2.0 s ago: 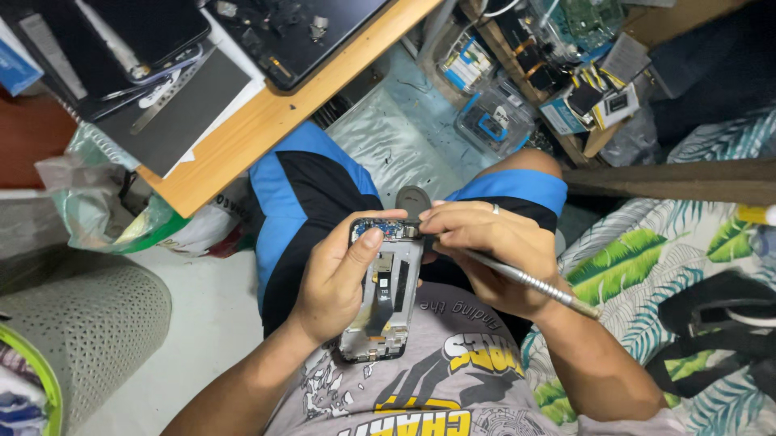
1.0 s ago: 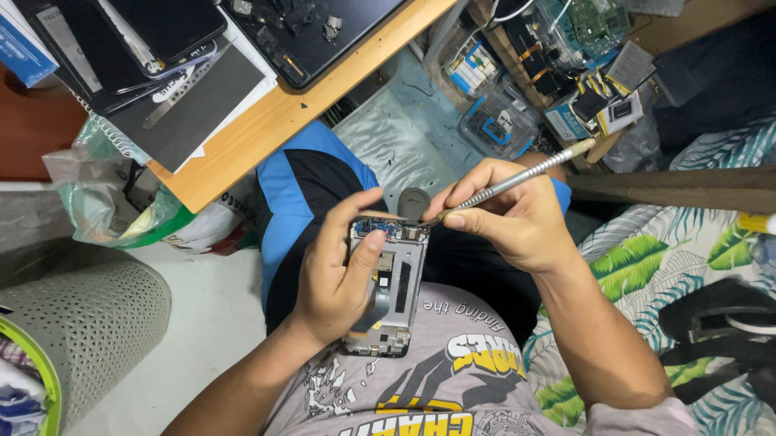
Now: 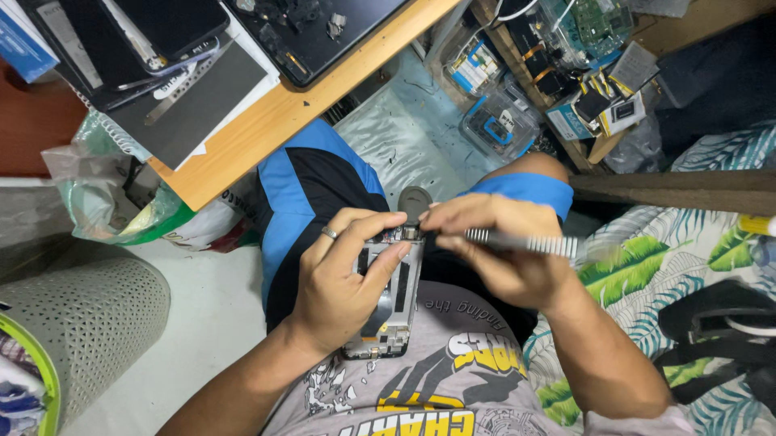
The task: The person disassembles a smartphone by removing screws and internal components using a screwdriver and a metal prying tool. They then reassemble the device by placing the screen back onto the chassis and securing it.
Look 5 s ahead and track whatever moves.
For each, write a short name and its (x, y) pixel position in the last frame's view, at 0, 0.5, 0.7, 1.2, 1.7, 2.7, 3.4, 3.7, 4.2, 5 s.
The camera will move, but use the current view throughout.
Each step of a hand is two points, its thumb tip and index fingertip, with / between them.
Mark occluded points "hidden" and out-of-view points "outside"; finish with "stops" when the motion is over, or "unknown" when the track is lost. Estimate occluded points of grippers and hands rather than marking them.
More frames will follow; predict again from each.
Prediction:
silver ribbed metal prying tool: (521, 242) (518, 195) (518, 194) (530, 208) (540, 246) (516, 309) (508, 305) (531, 255) (480, 282) (467, 277)
left hand: (404, 245)/(397, 218) (406, 245)/(404, 223) (405, 242)/(401, 223) (403, 248)/(396, 231) (403, 252)/(394, 236) (392, 250)/(382, 234) (397, 255)/(392, 249) (396, 255)/(395, 249) (400, 257)/(403, 249) (395, 242)/(389, 231)
right hand: (446, 238)/(455, 228) (453, 224)/(459, 209) (453, 224)/(459, 209) (455, 233)/(465, 220) (452, 247)/(463, 235) (426, 259)/(452, 253) (439, 268)/(458, 258) (459, 251)/(473, 240) (428, 257)/(431, 234) (410, 243)/(418, 228)

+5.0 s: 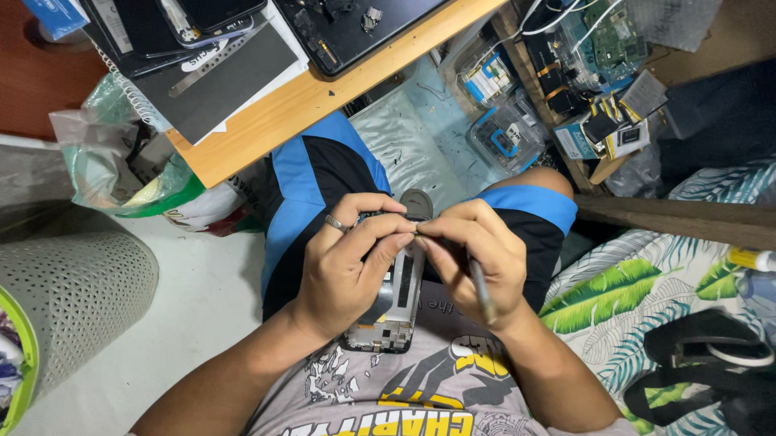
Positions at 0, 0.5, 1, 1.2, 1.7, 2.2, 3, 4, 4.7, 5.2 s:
disassembled black smartphone: (384, 285) (385, 286) (381, 289) (380, 289) (378, 288) (379, 288) (380, 284) (393, 283) (400, 268) (390, 238)
silver ribbed metal prying tool: (475, 276) (538, 188) (526, 83) (474, 16) outside (428, 3) (494, 182) (429, 265) (489, 210) (483, 218)
small metal phone component: (416, 228) (453, 191) (441, 106) (416, 43) (410, 20) (399, 21) (382, 22) stops
left hand: (409, 235)/(404, 224) (409, 236)/(397, 207) (398, 239)/(382, 198) (395, 240)/(379, 202) (393, 240)/(377, 200) (394, 239)/(378, 201) (392, 241)/(374, 187) (408, 255)/(403, 198) (399, 234)/(405, 188) (387, 209)/(395, 172)
right hand: (420, 238)/(431, 224) (474, 191)/(464, 191) (452, 104)/(455, 95) (429, 43)/(432, 33) (434, 7)/outside (415, 27)/(411, 10) (438, 203)/(432, 192) (404, 232)/(409, 218) (442, 213)/(438, 204) (431, 221)/(432, 213)

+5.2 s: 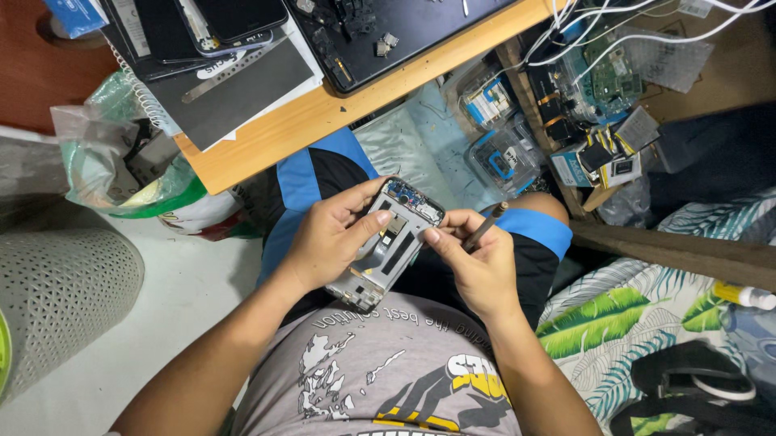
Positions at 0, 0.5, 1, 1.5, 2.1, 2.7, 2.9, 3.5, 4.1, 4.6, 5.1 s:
disassembled black smartphone: (387, 245) (384, 240) (384, 238) (374, 213) (356, 229) (349, 221) (349, 223) (354, 226) (372, 222) (387, 205) (391, 140)
silver ribbed metal prying tool: (480, 230) (473, 224) (473, 214) (462, 171) (485, 51) (497, 14) (500, 5) outside stops
small spray bottle with black cap: hidden hidden hidden hidden hidden hidden hidden hidden hidden outside (498, 253)
left hand: (386, 216)/(395, 180) (387, 196)/(389, 195) (383, 191)/(385, 166) (384, 252)/(380, 190) (336, 215)/(377, 195) (313, 197)/(383, 200) (313, 199)/(390, 208) (326, 194)/(386, 199) (346, 192)/(395, 186) (362, 173)/(415, 170) (349, 116)/(417, 107)
right hand: (429, 230)/(430, 222) (424, 227)/(425, 220) (424, 221)/(426, 218) (427, 195)/(436, 179) (490, 66)/(492, 55) outside outside (628, 43)/(649, 30) outside outside (510, 239)/(533, 173)

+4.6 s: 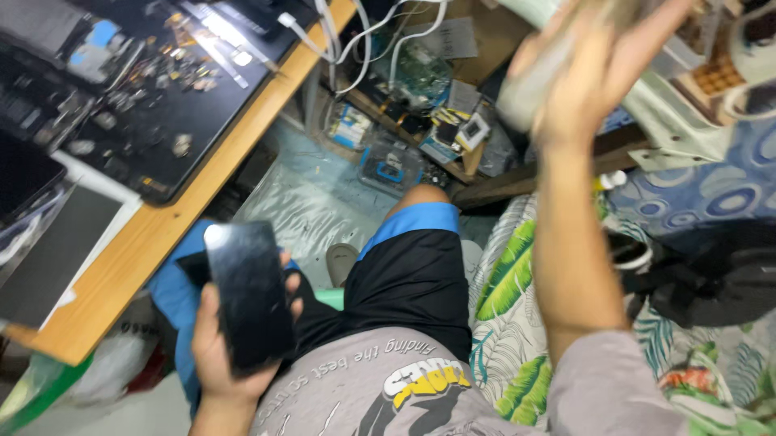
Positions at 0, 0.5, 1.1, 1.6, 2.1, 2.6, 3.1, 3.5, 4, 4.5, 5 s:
disassembled black smartphone: (251, 297) (207, 249) (191, 245) (197, 246) (197, 245) (199, 241) (202, 241) (245, 274) (269, 294) stops
small spray bottle with black cap: (552, 70) (342, 290) (291, 298) (297, 290) (303, 286) (298, 294) (304, 291) (330, 243) (313, 243) (313, 240) (309, 247)
left hand: (206, 286)/(263, 252) (151, 253)/(216, 210) (131, 258)/(185, 204) (132, 259)/(189, 206) (133, 260)/(190, 204) (143, 258)/(192, 202) (155, 252)/(197, 201) (183, 270)/(254, 233) (223, 301)/(285, 267) (239, 316)/(282, 263) (245, 314)/(281, 263)
right hand: (588, 28)/outside (341, 276)/(333, 213) (274, 311)/(267, 263) (278, 301)/(275, 255) (287, 298)/(287, 254) (286, 311)/(284, 267) (293, 306)/(293, 260) (315, 260)/(314, 210) (298, 257)/(290, 208) (301, 259)/(298, 208) (295, 265)/(291, 214)

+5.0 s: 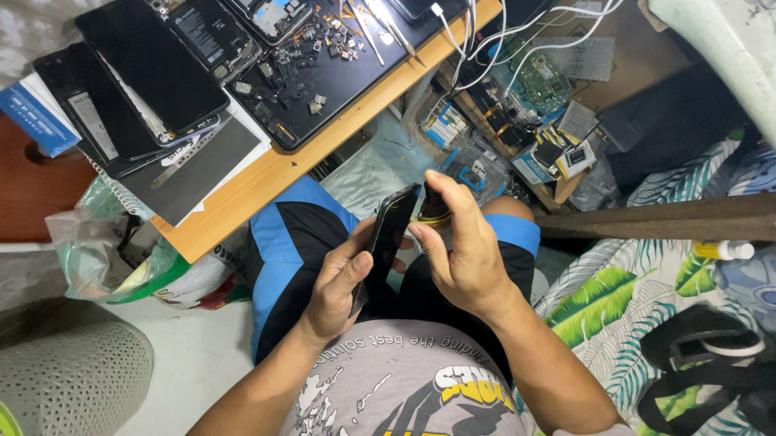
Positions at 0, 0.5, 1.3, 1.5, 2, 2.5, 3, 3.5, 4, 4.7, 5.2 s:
disassembled black smartphone: (383, 248) (385, 249) (383, 245) (384, 240) (381, 230) (373, 222) (367, 211) (358, 201) (349, 205) (336, 199) (339, 204)
small spray bottle with black cap: (435, 212) (428, 221) (413, 233) (407, 237) (394, 248) (386, 260) (378, 276) (377, 279) (399, 262) (401, 266) (404, 254)
left hand: (364, 254)/(398, 220) (371, 255)/(398, 221) (367, 244)/(397, 214) (361, 236)/(395, 210) (346, 224)/(392, 206) (328, 211)/(383, 198) (317, 198)/(376, 185) (313, 192)/(365, 177) (305, 195)/(362, 178) (290, 185)/(354, 165) (293, 190)/(355, 170)
right hand: (415, 225)/(432, 176) (407, 234)/(424, 184) (393, 246)/(406, 197) (389, 250)/(399, 201) (378, 261)/(386, 214) (373, 275)/(376, 229) (365, 291)/(365, 246) (363, 296)/(362, 249) (385, 277)/(391, 231) (387, 278)/(395, 237) (388, 272)/(394, 221)

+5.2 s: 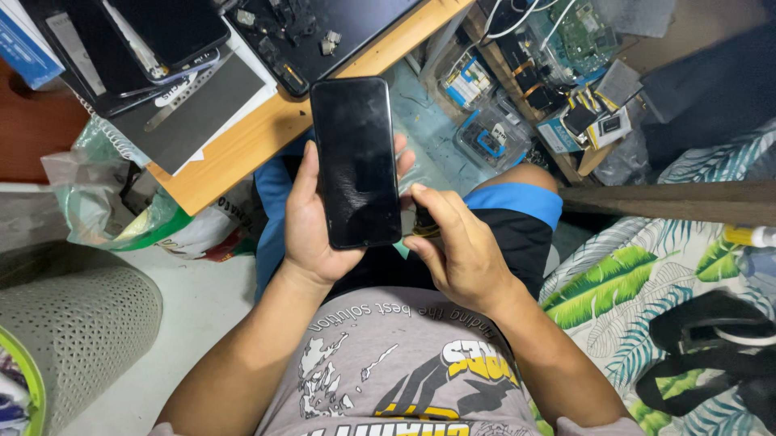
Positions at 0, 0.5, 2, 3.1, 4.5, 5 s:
disassembled black smartphone: (356, 162) (361, 166) (377, 196) (383, 210) (365, 216) (362, 216)
small spray bottle with black cap: (424, 223) (427, 213) (444, 182) (450, 168) hidden hidden
left hand: (306, 143)/(376, 125) (313, 146)/(383, 130) (330, 169)/(389, 166) (355, 212)/(394, 186) (328, 194)/(384, 181) (328, 192)/(382, 179)
right hand: (405, 240)/(417, 186) (407, 230)/(419, 178) (422, 194)/(442, 139) (428, 183)/(449, 124) unknown

